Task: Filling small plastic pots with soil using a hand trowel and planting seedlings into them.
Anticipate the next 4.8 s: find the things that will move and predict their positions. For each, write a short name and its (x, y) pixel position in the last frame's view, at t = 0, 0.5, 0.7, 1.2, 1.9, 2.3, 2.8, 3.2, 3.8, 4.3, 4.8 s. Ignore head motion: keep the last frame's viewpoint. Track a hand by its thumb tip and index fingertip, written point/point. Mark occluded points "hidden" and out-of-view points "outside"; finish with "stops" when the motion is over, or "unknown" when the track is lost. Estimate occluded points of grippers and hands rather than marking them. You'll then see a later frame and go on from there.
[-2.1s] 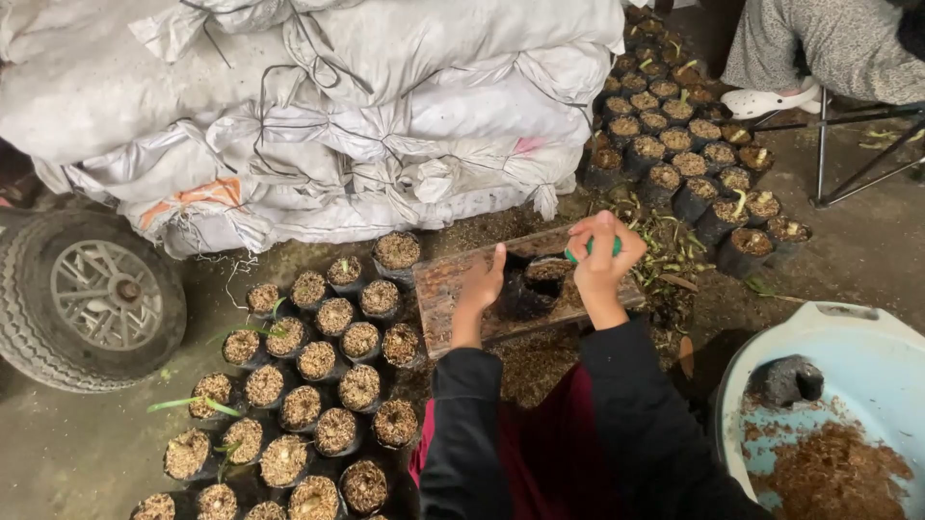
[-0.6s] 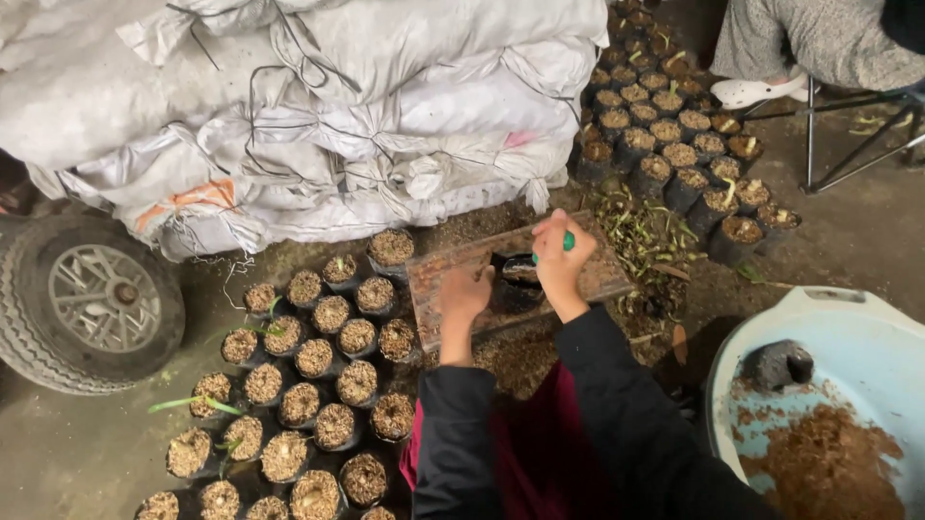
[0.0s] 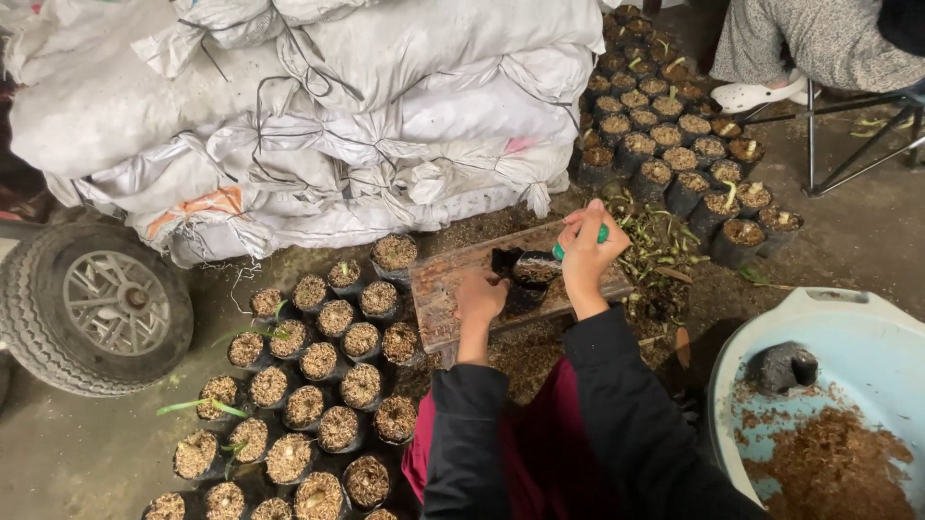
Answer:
green-handled hand trowel: (554, 256) (538, 259) (534, 261) (543, 259) (853, 508) (767, 442) (764, 481) (750, 480) (766, 492) (848, 455) (766, 315)
left hand: (503, 278)/(499, 286) (499, 276)/(495, 297) (487, 280)/(473, 282) (472, 260)/(449, 268) (475, 263)/(480, 286) (444, 263)/(427, 278) (411, 273)/(487, 251) (433, 259)/(511, 239) (427, 259)/(476, 231) (417, 257)/(470, 241) (455, 253)/(474, 250)
right hand: (600, 200)/(562, 226) (568, 207)/(539, 231) (562, 210)/(533, 235) (573, 215)/(546, 238) outside (837, 441)/(802, 428) (844, 493)/(825, 481) (829, 519)/(816, 491) outside outside outside/(880, 355)

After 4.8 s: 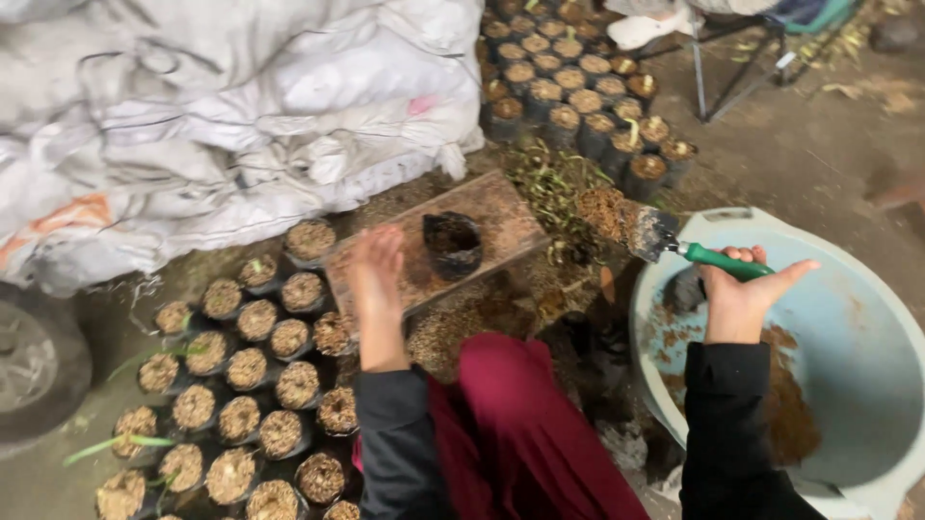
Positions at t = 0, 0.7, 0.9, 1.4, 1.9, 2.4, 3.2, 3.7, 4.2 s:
green-handled hand trowel: (671, 244) (493, 205) (469, 222) (642, 207) (731, 376) (694, 397) (695, 401) (746, 374) (660, 245)
left hand: (363, 234)/(384, 227) (377, 231)/(392, 228) (378, 230)/(392, 228) (376, 238)/(378, 224) (362, 248)/(372, 243) (371, 248)/(383, 245) (382, 249)/(395, 246) (384, 245)/(392, 240) (395, 246)/(400, 237)
right hand: (824, 266)/(765, 263) (576, 125)/(536, 169) (503, 180)/(483, 219) (837, 199)/(758, 235) (804, 372)/(783, 377) (750, 397)/(739, 406) (799, 439)/(769, 430) (860, 412)/(829, 409) (778, 223)/(765, 241)

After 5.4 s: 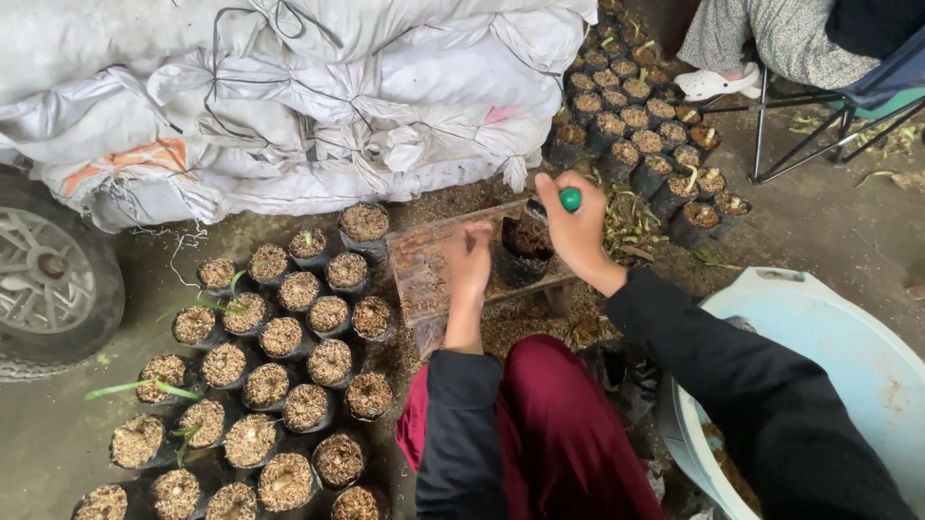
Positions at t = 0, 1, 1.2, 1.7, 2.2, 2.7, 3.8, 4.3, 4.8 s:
green-handled hand trowel: (554, 207) (541, 225) (544, 222) (548, 215) (540, 230) (533, 225) (530, 227) (542, 222) (541, 227)
left hand: (486, 227)/(489, 225) (493, 240)/(486, 257) (492, 242)/(484, 259) (497, 254)/(492, 275) (495, 248)/(490, 270) (492, 249)/(486, 267) (474, 247)/(472, 260) (484, 249)/(479, 273) (491, 264)/(490, 283)
right hand: (544, 169)/(552, 207) (560, 159)/(550, 215) (565, 149)/(553, 207) (577, 144)/(559, 199) (558, 166)/(549, 218) (553, 171)/(545, 215) (550, 170)/(540, 221) (567, 158)/(557, 214) (559, 160)/(552, 211)

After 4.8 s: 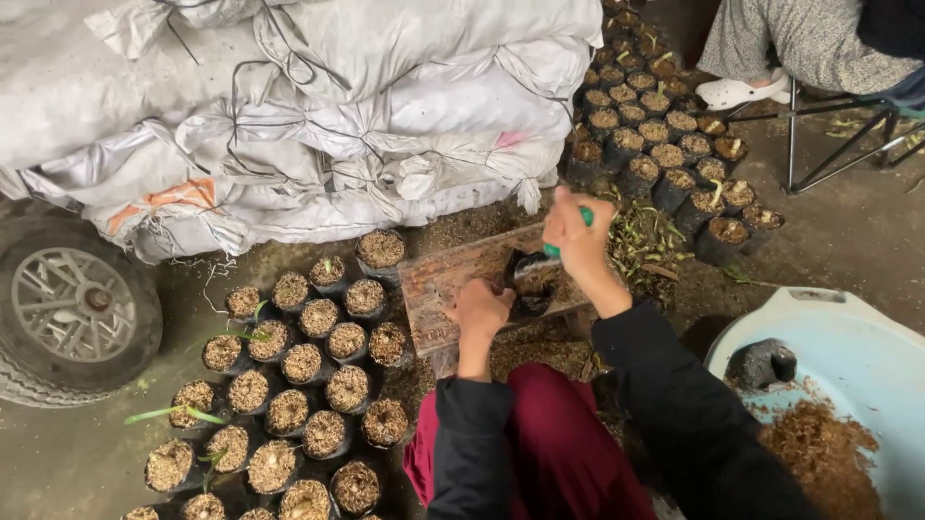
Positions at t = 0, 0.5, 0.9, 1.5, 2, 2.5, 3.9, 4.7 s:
green-handled hand trowel: (548, 253) (541, 267) (541, 259) (552, 236) (536, 253) (546, 254) (807, 499) (798, 505)
left hand: (503, 289)/(502, 308) (508, 284)/(502, 308) (504, 286)/(499, 309) (500, 269)/(491, 290) (501, 276)/(492, 292) (490, 277)/(488, 292) (484, 281)/(467, 282) (475, 292)/(454, 292)
right hand: (562, 186)/(557, 236) (549, 209)/(547, 256) (558, 200)/(552, 251) (578, 172)/(568, 228) (545, 209)/(542, 257) (573, 206)/(563, 255) (882, 495)/(850, 505) outside

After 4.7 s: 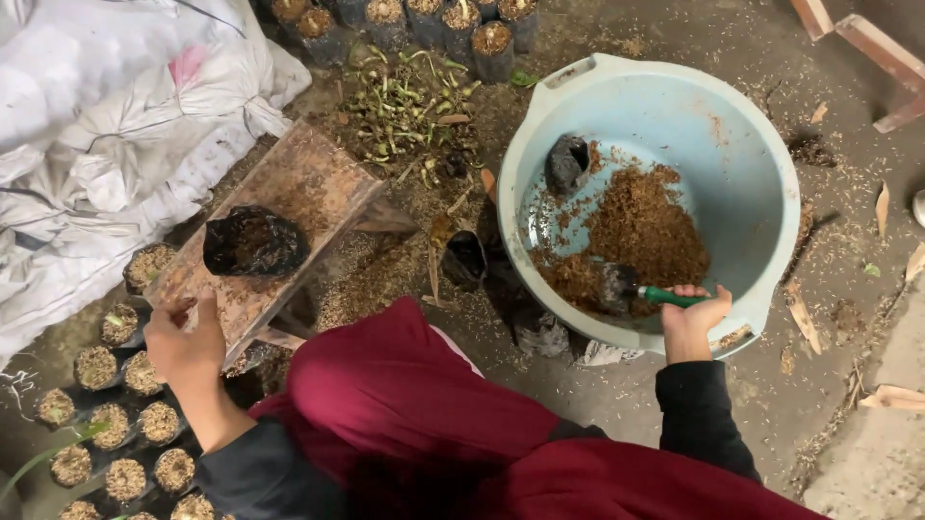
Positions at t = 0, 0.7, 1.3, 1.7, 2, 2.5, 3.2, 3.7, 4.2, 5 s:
green-handled hand trowel: (633, 290) (660, 265) (658, 254) (667, 269) (665, 267) (496, 200) (232, 227) (94, 289) (84, 279) (123, 285)
left hand: (206, 295)/(186, 307) (205, 286)/(180, 293) (152, 332)/(106, 337) (139, 309)/(94, 315) (141, 274)/(103, 276) (151, 275)/(140, 281) (221, 269)/(231, 278) (195, 281)/(206, 297) (195, 288)/(202, 288) (187, 291)/(197, 300)
right hand: (722, 288)/(710, 294) (753, 263)/(738, 269) (755, 247)/(738, 257) (765, 264)/(744, 270) (769, 270)/(750, 281) (618, 158)/(590, 181) (254, 104)/(249, 147) (53, 210)/(128, 277) (21, 180)/(105, 262) (59, 193)/(114, 270)

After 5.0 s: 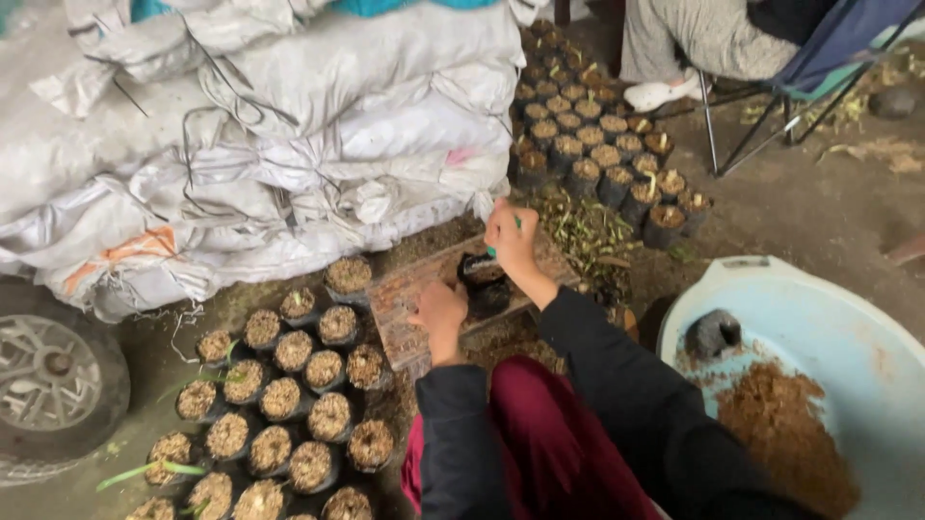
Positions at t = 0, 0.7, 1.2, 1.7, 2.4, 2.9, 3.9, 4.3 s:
green-handled hand trowel: (491, 254) (491, 252) (491, 264) (494, 244) (491, 260) (489, 256) (496, 253) (507, 266)
left hand: (459, 285)/(452, 296) (454, 284)/(448, 295) (459, 288)/(454, 298) (467, 295)/(466, 313) (453, 281)/(444, 306) (454, 276)/(435, 290) stops
right hand: (502, 192)/(495, 243) (511, 194)/(503, 244) (497, 201)/(496, 250) (512, 177)/(508, 232) (501, 200)/(500, 252) (498, 201)/(495, 251) (516, 197)/(511, 251) (522, 203)/(521, 249)

